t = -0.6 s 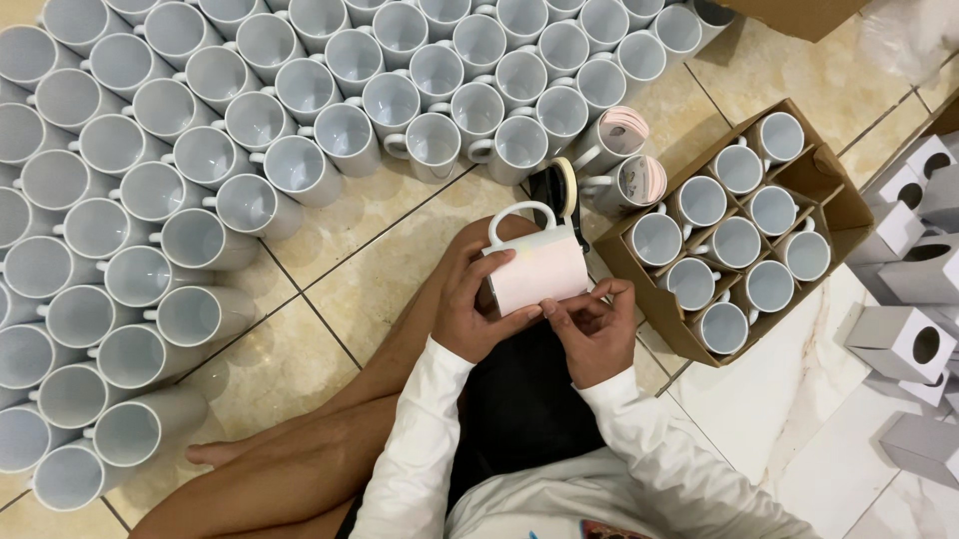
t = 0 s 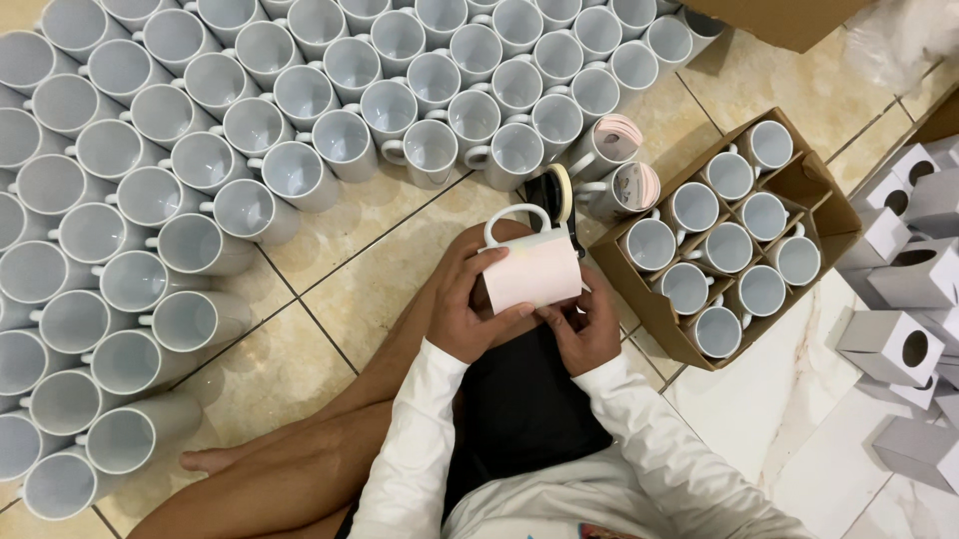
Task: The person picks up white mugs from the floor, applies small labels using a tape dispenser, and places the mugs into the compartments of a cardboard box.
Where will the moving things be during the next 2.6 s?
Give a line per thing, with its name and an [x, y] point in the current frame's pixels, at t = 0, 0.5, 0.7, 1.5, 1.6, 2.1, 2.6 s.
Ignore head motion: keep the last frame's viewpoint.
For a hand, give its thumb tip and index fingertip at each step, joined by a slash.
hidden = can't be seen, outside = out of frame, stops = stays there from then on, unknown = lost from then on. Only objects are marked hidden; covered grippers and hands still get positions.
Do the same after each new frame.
white mug with pink label: [532, 271] [529, 271] [531, 269] [531, 274] [528, 272] [552, 282] [534, 290]
left hand: [532, 308]/[504, 248] [531, 313]/[502, 252] [534, 312]/[503, 251] [533, 315]/[502, 257] [535, 309]/[486, 244] [546, 339]/[543, 294] [550, 298]/[526, 327]
right hand: [542, 301]/[576, 268] [541, 303]/[561, 271] [541, 303]/[561, 270] [546, 304]/[565, 275] [537, 310]/[562, 279] [570, 310]/[602, 297] [561, 287]/[580, 294]

